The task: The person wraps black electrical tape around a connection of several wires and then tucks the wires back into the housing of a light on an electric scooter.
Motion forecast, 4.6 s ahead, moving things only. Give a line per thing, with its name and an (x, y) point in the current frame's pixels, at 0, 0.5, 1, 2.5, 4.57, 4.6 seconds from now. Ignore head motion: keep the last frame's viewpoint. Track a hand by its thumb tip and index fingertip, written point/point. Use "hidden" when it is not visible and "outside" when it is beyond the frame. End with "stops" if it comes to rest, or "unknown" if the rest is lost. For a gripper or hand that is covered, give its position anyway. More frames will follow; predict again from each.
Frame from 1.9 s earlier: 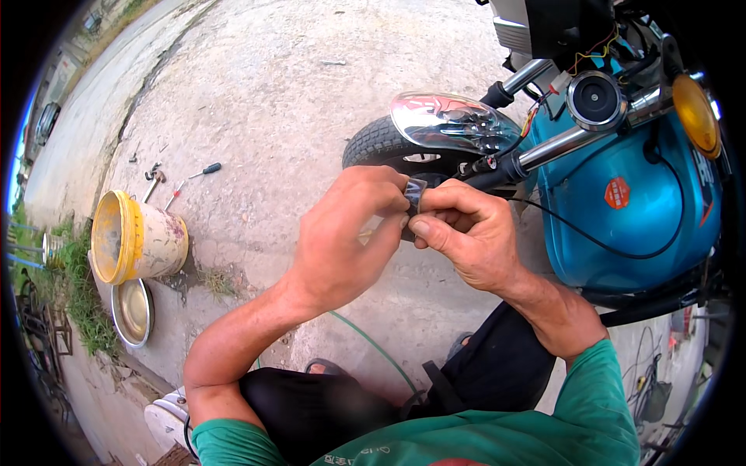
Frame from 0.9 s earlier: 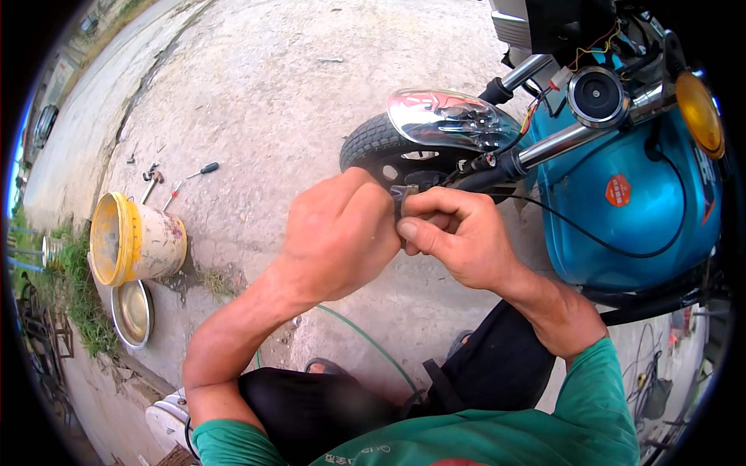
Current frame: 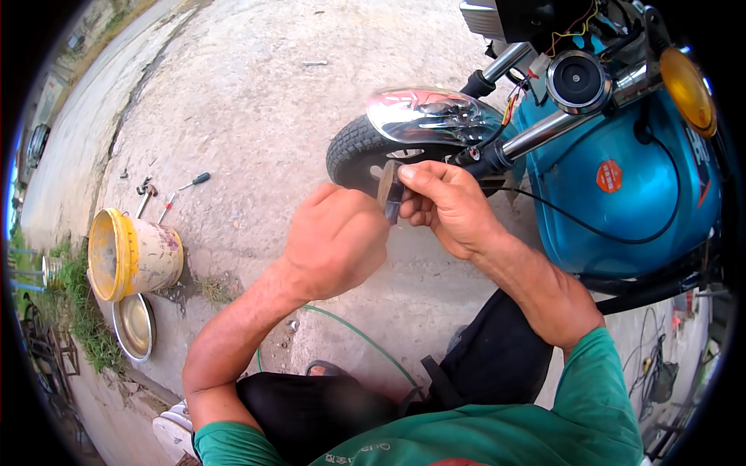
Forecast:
roll of black electrical tape: (389, 189) (424, 128) (408, 149) (404, 193) (508, 158) (510, 157)
left hand: (369, 227)/(377, 226) (352, 198)/(351, 162) (375, 177)/(376, 164) (370, 204)/(370, 202) (471, 112)/(465, 107) (481, 108)/(475, 101)
right hand: (406, 171)/(403, 186) (443, 148)/(437, 138) (431, 164)/(425, 157) (410, 206)/(408, 184) (504, 151)/(497, 153) (509, 150)/(502, 151)

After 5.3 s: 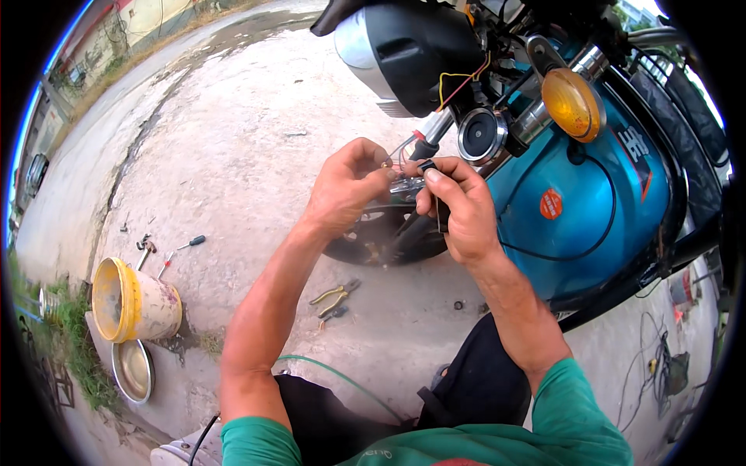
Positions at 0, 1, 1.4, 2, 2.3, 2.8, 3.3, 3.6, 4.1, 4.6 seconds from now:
roll of black electrical tape: (442, 212) (419, 189) (418, 190) hidden hidden hidden (411, 195) (421, 213) (410, 204) (406, 197)
left hand: (390, 173)/(386, 167) (403, 174)/(394, 166) (402, 175)/(395, 169) (402, 180)/(400, 174) (400, 179)/(397, 173) (398, 170)/(396, 161) (391, 175)/(394, 167) (389, 180)/(396, 171) (410, 201)/(404, 172) (415, 213)/(402, 168)
right hand: (429, 174)/(419, 173) (419, 177)/(414, 165) (419, 177)/(417, 168) (421, 176)/(416, 166) (418, 176)/(412, 166) (412, 181)/(408, 167) (411, 181)/(408, 169) (406, 173)/(396, 176) (422, 170)/(394, 171) (420, 174)/(395, 169)

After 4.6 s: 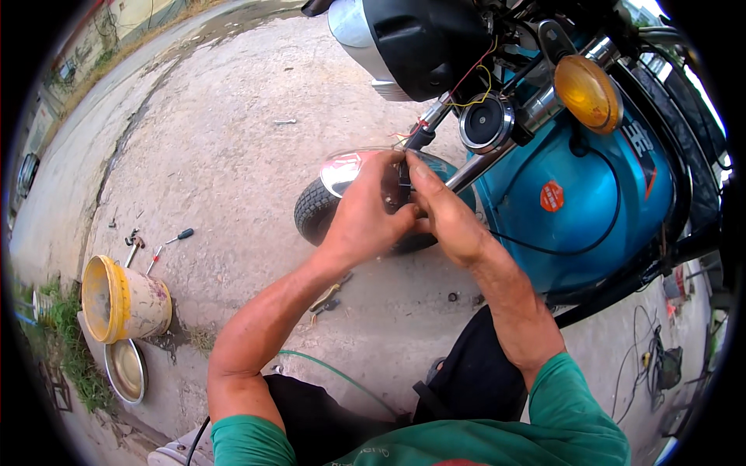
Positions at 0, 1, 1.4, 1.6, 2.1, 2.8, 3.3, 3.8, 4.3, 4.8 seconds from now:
roll of black electrical tape: (404, 186) (351, 194) (354, 196) (357, 194) (359, 185) (367, 173) (368, 168) (386, 157) (394, 149) (401, 150)
bundle of colored wires with white connector: (407, 141) (418, 164) (426, 163) (430, 161) (430, 162) (434, 164) (432, 165) (427, 161) stops
left hand: (414, 203)/(400, 155) (359, 181)/(378, 166) (358, 184)/(374, 176) (360, 183)/(375, 176) (361, 174)/(375, 173) (379, 176)/(377, 168) (377, 171)/(376, 166) (395, 159)/(383, 136) (403, 156)/(384, 129) (404, 161)/(389, 128)
right hand: (422, 162)/(392, 156) (423, 171)/(414, 165) (412, 177)/(413, 175) (409, 178)/(414, 175) (414, 173)/(409, 178) (422, 171)/(422, 166) (417, 174)/(419, 175) (420, 172)/(414, 174) (419, 172)/(417, 169) (414, 170)/(411, 168)

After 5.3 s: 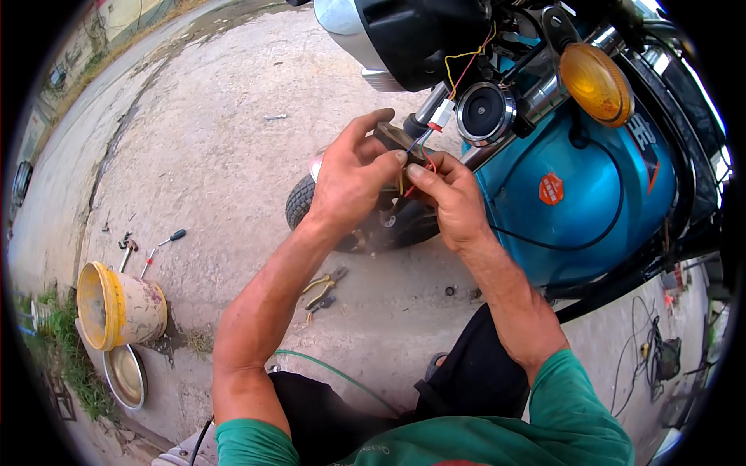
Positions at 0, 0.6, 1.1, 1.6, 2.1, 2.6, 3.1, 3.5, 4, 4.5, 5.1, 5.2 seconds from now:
roll of black electrical tape: (402, 143) (408, 153) (424, 145) (406, 174) (405, 202) (394, 202) (397, 190) (386, 181) (388, 183) (401, 158) (387, 159) (392, 157)
bundle of colored wires with white connector: (421, 163) (424, 159) (438, 137) (425, 142) (422, 154) (419, 155) (425, 160) (426, 160) (426, 163) (443, 153) (434, 152) (433, 150)
left hand: (399, 160)/(390, 120) (409, 161)/(414, 122) (397, 145)/(403, 139) (391, 145)/(401, 139) (400, 159)/(402, 149) (395, 159)/(396, 156) (402, 184)/(398, 169) (380, 174)/(385, 170) (383, 175)/(386, 174) (398, 165)/(399, 157) stops
right hand: (414, 165)/(413, 167) (445, 159)/(428, 119) (459, 155)/(449, 130) (433, 170)/(425, 138) (415, 176)/(418, 155) (404, 179)/(405, 166) (412, 177)/(417, 167) (411, 176)/(413, 167) (409, 177)/(413, 176) (426, 164)/(426, 172) (423, 162)/(426, 165) (422, 161)/(423, 167)

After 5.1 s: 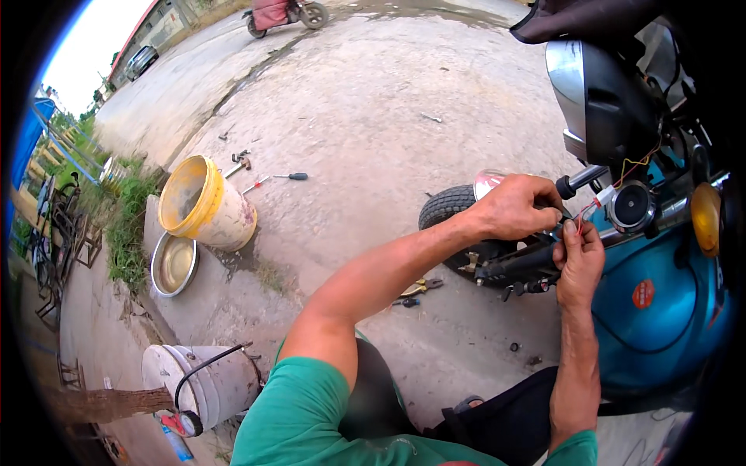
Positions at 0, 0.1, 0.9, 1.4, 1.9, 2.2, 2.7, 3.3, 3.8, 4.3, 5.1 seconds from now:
roll of black electrical tape: (549, 209) (554, 209) (546, 210) (547, 206) (557, 196) (552, 200) (562, 214) (567, 217) (571, 216) (582, 210) (578, 217)
left hand: (561, 216)/(554, 211) (559, 216)/(556, 209) (552, 212)/(550, 204) (552, 210)/(548, 201) (559, 208)/(560, 179) (556, 203)/(548, 183) (558, 212)/(560, 206) (557, 210)/(552, 208) (563, 220)/(556, 216) (561, 205)/(558, 208) (559, 191)/(561, 200)
right hand: (569, 224)/(568, 228) (569, 224)/(566, 228) (557, 223)/(564, 222) (563, 222)/(555, 223) (564, 223)/(558, 219) (565, 224)/(560, 218) (562, 224)/(559, 216) (572, 228)/(573, 221) (579, 227)/(573, 204) (589, 221)/(588, 203) (591, 227)/(586, 216)

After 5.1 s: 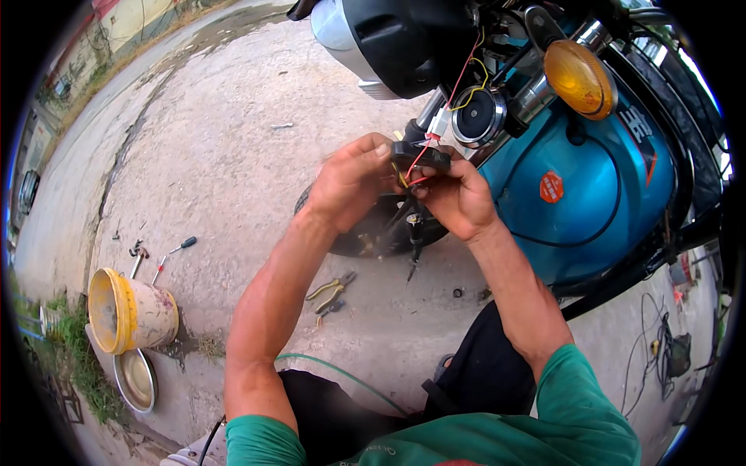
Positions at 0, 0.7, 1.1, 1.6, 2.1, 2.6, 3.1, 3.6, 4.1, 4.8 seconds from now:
roll of black electrical tape: (421, 157) (414, 188) (430, 195) (431, 198) (404, 196) (378, 194) (376, 199) (381, 193) (390, 196) (392, 203)
left hand: (382, 146)/(392, 151) (397, 161)/(408, 162) (399, 170)/(407, 163) (398, 194)/(418, 166) (405, 195)/(409, 165) (387, 199)/(392, 175) (368, 206)/(375, 187) (370, 200)/(379, 182) (394, 204)/(385, 187) (389, 216)/(380, 205)
right hand: (444, 159)/(432, 150) (428, 172)/(414, 164) (434, 169)/(420, 166) (431, 167)/(420, 167) (419, 176)/(404, 172) (411, 179)/(403, 179) (410, 180)/(406, 178) (403, 182)/(402, 181) (408, 177)/(403, 175) (408, 182)/(412, 180)

